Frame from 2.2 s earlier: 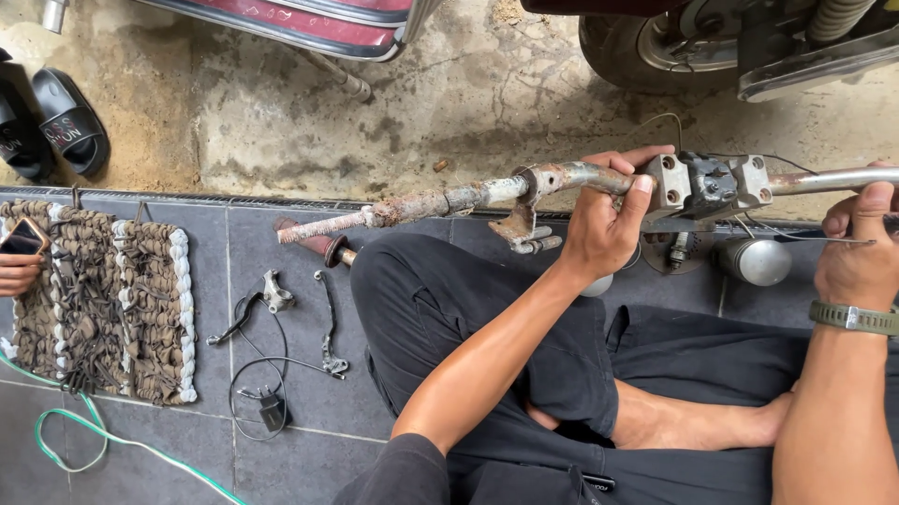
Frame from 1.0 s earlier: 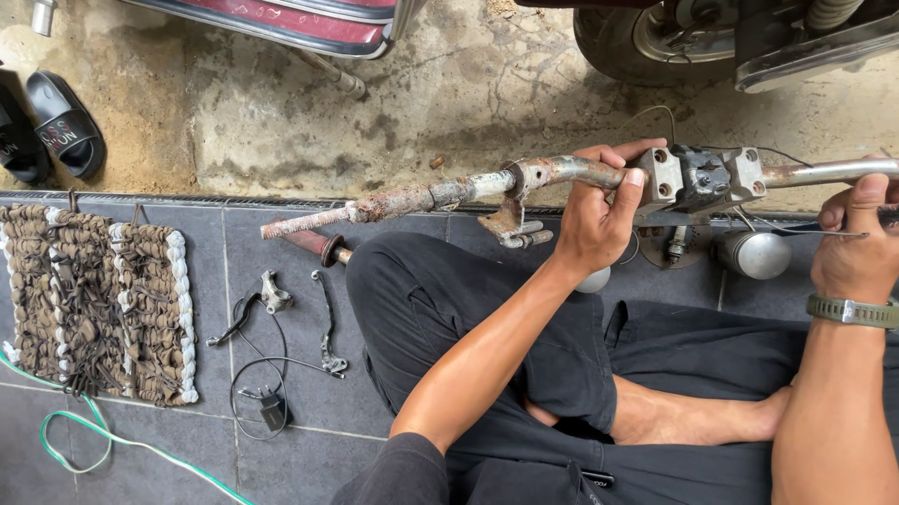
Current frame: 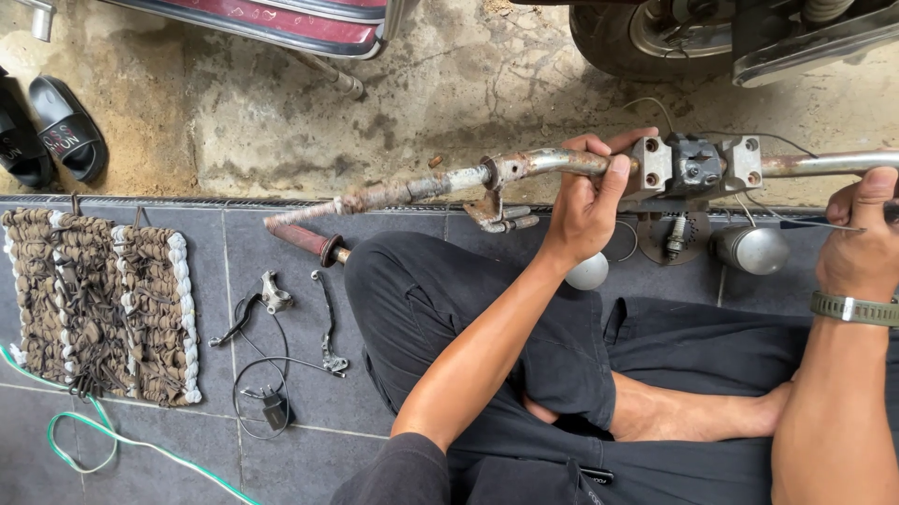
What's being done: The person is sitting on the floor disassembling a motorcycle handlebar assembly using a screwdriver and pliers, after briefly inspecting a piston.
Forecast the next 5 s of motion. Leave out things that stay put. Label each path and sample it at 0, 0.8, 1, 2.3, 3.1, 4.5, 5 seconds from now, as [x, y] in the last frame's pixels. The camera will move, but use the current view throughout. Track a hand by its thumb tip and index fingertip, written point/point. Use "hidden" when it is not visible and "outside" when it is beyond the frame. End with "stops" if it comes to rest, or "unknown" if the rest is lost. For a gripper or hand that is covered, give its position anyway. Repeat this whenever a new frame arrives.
rusty metal motorcycle handlebar: [692, 166] [690, 157] [665, 154] [677, 177] [649, 169] [639, 157] [652, 161]
maroon handlebar grip with metal sleeve: [310, 241] [310, 241] [310, 241] [310, 241] [180, 190] [412, 199] [475, 185]
blue-handled wire brush: hidden [658, 187] [621, 174] [649, 168] [611, 170] [617, 160] [620, 164]
left hand: [622, 162]/[608, 164] [604, 154]/[594, 149] [598, 160]/[588, 151] [345, 162]/[331, 180] [205, 175]/[112, 170] [476, 193]/[396, 169] [526, 188]/[473, 158]
right hand: [889, 168]/[836, 211] [602, 177]/[582, 129] [569, 167]/[546, 134] [597, 137]/[582, 118] [569, 147]/[550, 134] [553, 146]/[552, 129] [557, 149]/[556, 144]

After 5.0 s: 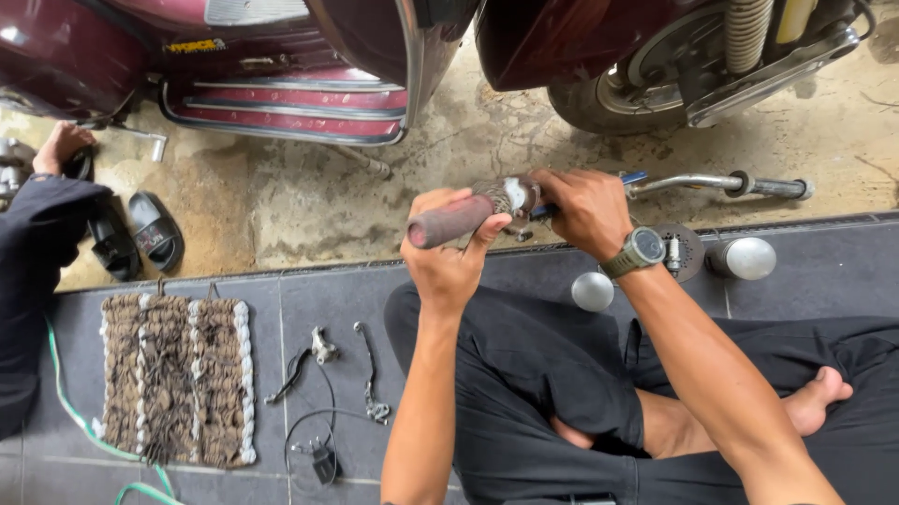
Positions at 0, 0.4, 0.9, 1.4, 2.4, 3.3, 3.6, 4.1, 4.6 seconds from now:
rusty metal motorcycle handlebar: [618, 191] [617, 180] [600, 186] [602, 192] [609, 192] [613, 195] [612, 189] [620, 183] [634, 187]
maroon handlebar grip with metal sleeve: [469, 215] [466, 220] [446, 193] [436, 194] [442, 180] [448, 185] [448, 186] [447, 192] [457, 191]
blue-handled wire brush: [590, 195] [590, 191] [570, 183] [551, 185] [691, 173] [804, 239] [791, 248] stops
left hand: [508, 214]/[468, 198] [499, 228]/[463, 185] [464, 189]/[445, 152] [448, 175]/[443, 177] [522, 195]/[512, 201] [527, 202]/[520, 199] [529, 202]/[516, 203] [538, 206]/[507, 197] [444, 191]/[428, 184]
right hand: [541, 192]/[539, 188] [552, 192]/[538, 183] [546, 191]/[526, 178] [527, 185]/[534, 201] [652, 190]/[644, 176] [819, 240]/[798, 218] [618, 201]/[606, 206] [528, 189]/[515, 172] [530, 188]/[519, 173]

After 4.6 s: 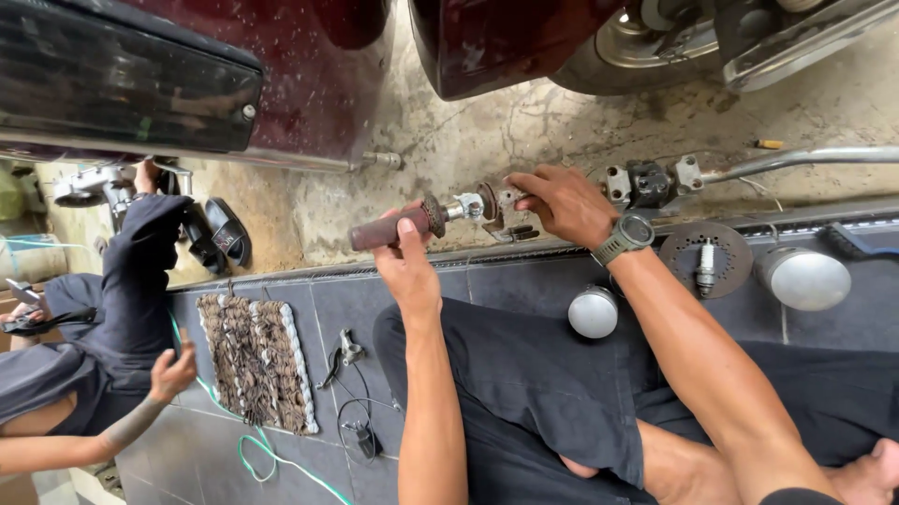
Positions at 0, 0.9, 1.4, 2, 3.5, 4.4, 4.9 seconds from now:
left hand: [405, 225]/[396, 211] [376, 225]/[364, 216] [383, 225]/[369, 221] [389, 225]/[370, 214] [381, 223]/[374, 211] [385, 234]/[372, 220] [387, 238]/[373, 223]
right hand: [517, 196]/[506, 176] [507, 198]/[509, 178] [505, 206]/[512, 183] [511, 204]/[514, 182] [521, 200]/[523, 180] stops

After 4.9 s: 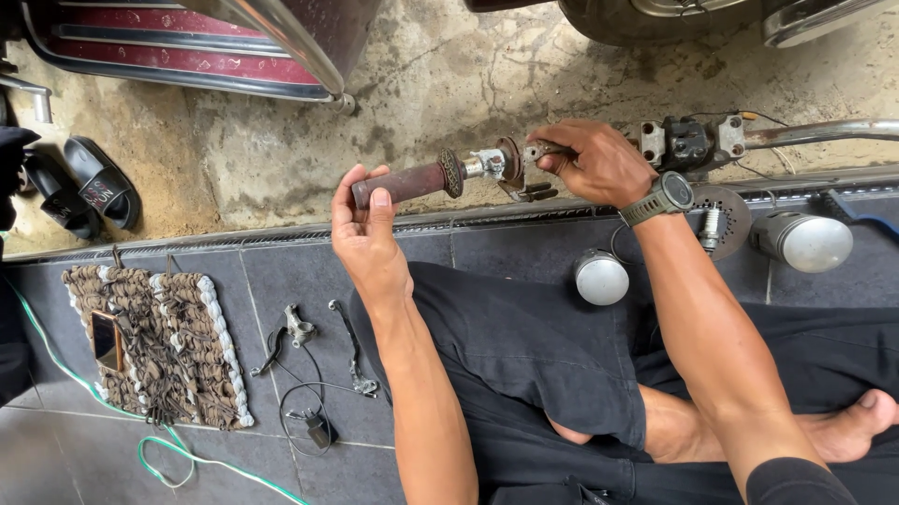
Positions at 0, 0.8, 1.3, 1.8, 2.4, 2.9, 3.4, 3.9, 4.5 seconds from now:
left hand: [379, 190]/[357, 170] [383, 191]/[360, 169] [384, 195]/[359, 169] [383, 183]/[367, 176] [381, 177]/[372, 185] [380, 180]/[367, 178] stops

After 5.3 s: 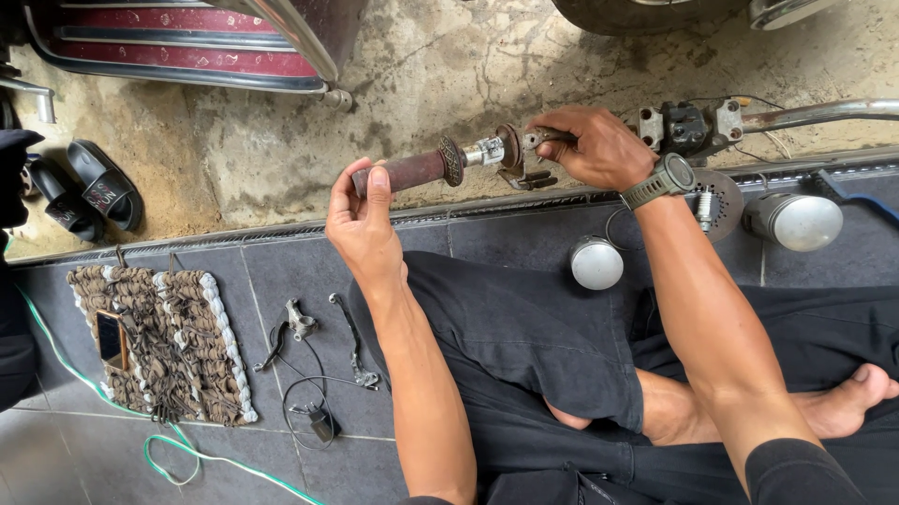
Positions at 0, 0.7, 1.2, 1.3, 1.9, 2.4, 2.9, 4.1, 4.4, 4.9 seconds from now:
rusty metal motorcycle handlebar: [685, 126] [685, 126] [686, 126] [687, 126] [689, 128] [686, 126] [679, 127] [629, 134] stops
maroon handlebar grip with metal sleeve: [433, 166] [432, 166] [433, 165] [433, 166] [391, 182] [430, 166] [424, 176] [395, 188] [400, 185] [407, 170]
left hand: [378, 172]/[365, 164] [376, 171]/[364, 163] [377, 171]/[364, 162] [377, 170]/[364, 160] [307, 194]/[295, 182] [366, 171]/[353, 162] [385, 169]/[354, 170] [354, 182]/[327, 187] [361, 178]/[334, 185] [370, 163]/[341, 167]
right hand: [531, 144]/[529, 125] [532, 143]/[528, 125] [533, 144]/[528, 126] [535, 144]/[527, 126] [535, 149]/[527, 127] [529, 145]/[527, 122] [521, 155]/[516, 132] [486, 160]/[480, 139] [493, 164]/[482, 143] [525, 151]/[496, 118]

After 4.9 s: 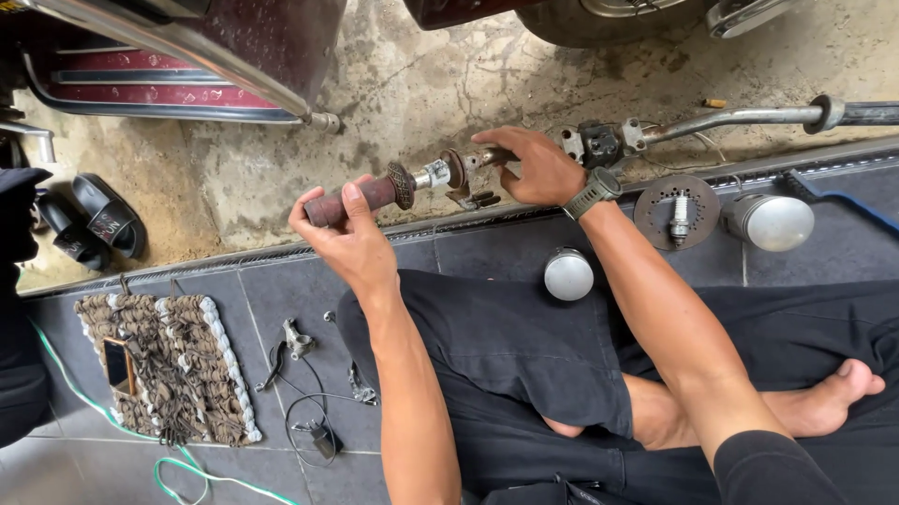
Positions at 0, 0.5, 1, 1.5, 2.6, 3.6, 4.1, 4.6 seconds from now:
right hand: [501, 164]/[472, 135] [496, 162]/[477, 136] [500, 154]/[482, 137] stops

